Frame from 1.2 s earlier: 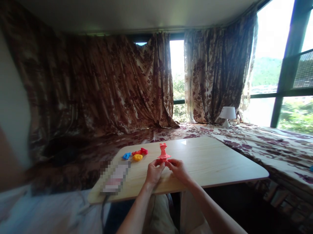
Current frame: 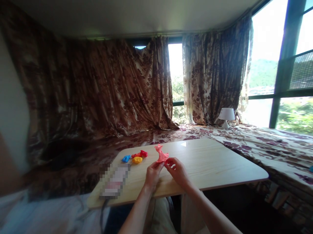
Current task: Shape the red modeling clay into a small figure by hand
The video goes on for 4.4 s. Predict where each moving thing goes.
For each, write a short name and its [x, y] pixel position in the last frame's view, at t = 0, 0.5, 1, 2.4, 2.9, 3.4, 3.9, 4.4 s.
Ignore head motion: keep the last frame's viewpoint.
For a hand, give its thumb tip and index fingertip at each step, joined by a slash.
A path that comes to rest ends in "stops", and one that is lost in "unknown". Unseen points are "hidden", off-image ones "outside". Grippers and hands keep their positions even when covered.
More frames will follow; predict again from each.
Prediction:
red clay figure: [161, 155] [162, 155] [161, 156] [162, 155] [166, 156] [168, 156] [169, 159] [170, 159]
left hand: [164, 163]/[165, 160] [165, 163]/[166, 160] [162, 161]/[164, 160] [167, 163]/[170, 163] [168, 165]/[172, 165] [170, 167]/[173, 169] [167, 164]/[169, 171] [166, 163]/[168, 171]
right hand: [166, 164]/[165, 163] [166, 165]/[164, 166] [167, 166]/[164, 161] [168, 164]/[165, 165] [168, 162]/[166, 168] stops

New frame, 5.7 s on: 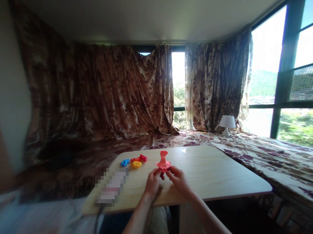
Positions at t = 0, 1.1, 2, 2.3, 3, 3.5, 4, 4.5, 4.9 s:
left hand: [162, 168]/[164, 175] [164, 170]/[166, 168] [161, 170]/[167, 171] [161, 169]/[165, 168] [167, 172]/[167, 168] [166, 171]/[167, 169] [163, 168]/[164, 169] [164, 170]/[165, 168] [164, 171]/[167, 170]
right hand: [166, 171]/[164, 173] [167, 170]/[166, 170] [172, 167]/[168, 167] [171, 168]/[167, 168] [168, 169]/[166, 171] [169, 169]/[166, 173] [165, 172]/[164, 171] [165, 172]/[164, 170] [168, 169]/[165, 172]

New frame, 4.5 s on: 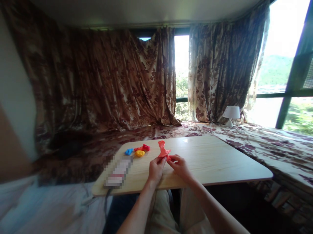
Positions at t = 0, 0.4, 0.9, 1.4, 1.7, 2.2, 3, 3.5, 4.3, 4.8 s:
right hand: [167, 160]/[166, 158] [170, 157]/[167, 159] [170, 157]/[169, 158] [170, 158]/[166, 160] [170, 157]/[167, 160] [170, 157]/[167, 160] [170, 159]/[169, 165] [170, 158]/[169, 164] [169, 157]/[171, 165] [168, 158]/[168, 163]

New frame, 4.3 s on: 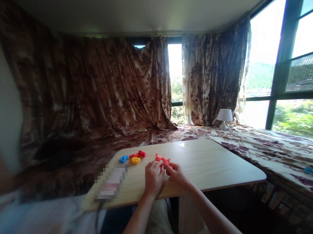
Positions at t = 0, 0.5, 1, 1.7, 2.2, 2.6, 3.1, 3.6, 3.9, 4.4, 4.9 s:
red clay figure: [163, 161] [164, 161] [165, 162] [164, 160] [165, 161] [163, 160] [163, 161] [171, 156] [167, 160] [165, 160] [164, 159]
right hand: [165, 164]/[167, 172] [164, 164]/[165, 170] [164, 164]/[165, 170] [167, 163]/[166, 170] [166, 165]/[166, 170] [166, 166]/[166, 163] [167, 165]/[164, 164] [174, 157]/[172, 159] [170, 160]/[167, 163] [167, 163]/[166, 166] [165, 164]/[163, 163]

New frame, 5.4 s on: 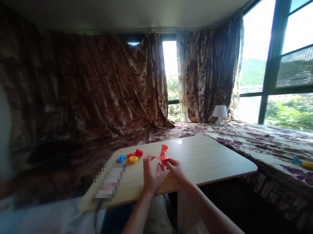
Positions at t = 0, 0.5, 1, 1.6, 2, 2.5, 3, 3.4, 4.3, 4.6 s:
left hand: [158, 164]/[156, 157] [161, 164]/[163, 159] [161, 163]/[163, 162] [161, 155]/[161, 155] [159, 152]/[161, 153] [164, 149]/[160, 150] [164, 162]/[164, 160] [166, 163]/[165, 163] [162, 161]/[164, 159] [162, 161]/[165, 160]

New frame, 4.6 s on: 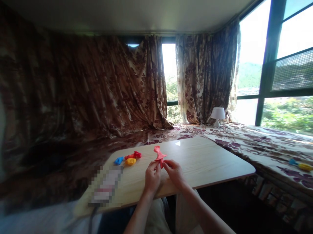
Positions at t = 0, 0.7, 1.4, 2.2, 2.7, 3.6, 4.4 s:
red clay figure: [160, 157] [160, 159] [161, 158] [154, 161] [156, 162] [156, 163] [159, 164]
left hand: [160, 164]/[164, 162] [163, 164]/[163, 164] [155, 160]/[160, 164] [152, 161]/[153, 160] [156, 162]/[157, 160] [155, 162]/[157, 160] [157, 162]/[160, 160]
right hand: [162, 162]/[161, 164] [163, 163]/[161, 168] [163, 162]/[161, 165] [160, 168]/[160, 167] [162, 164]/[160, 165] [163, 161]/[160, 171] [162, 162]/[159, 173]

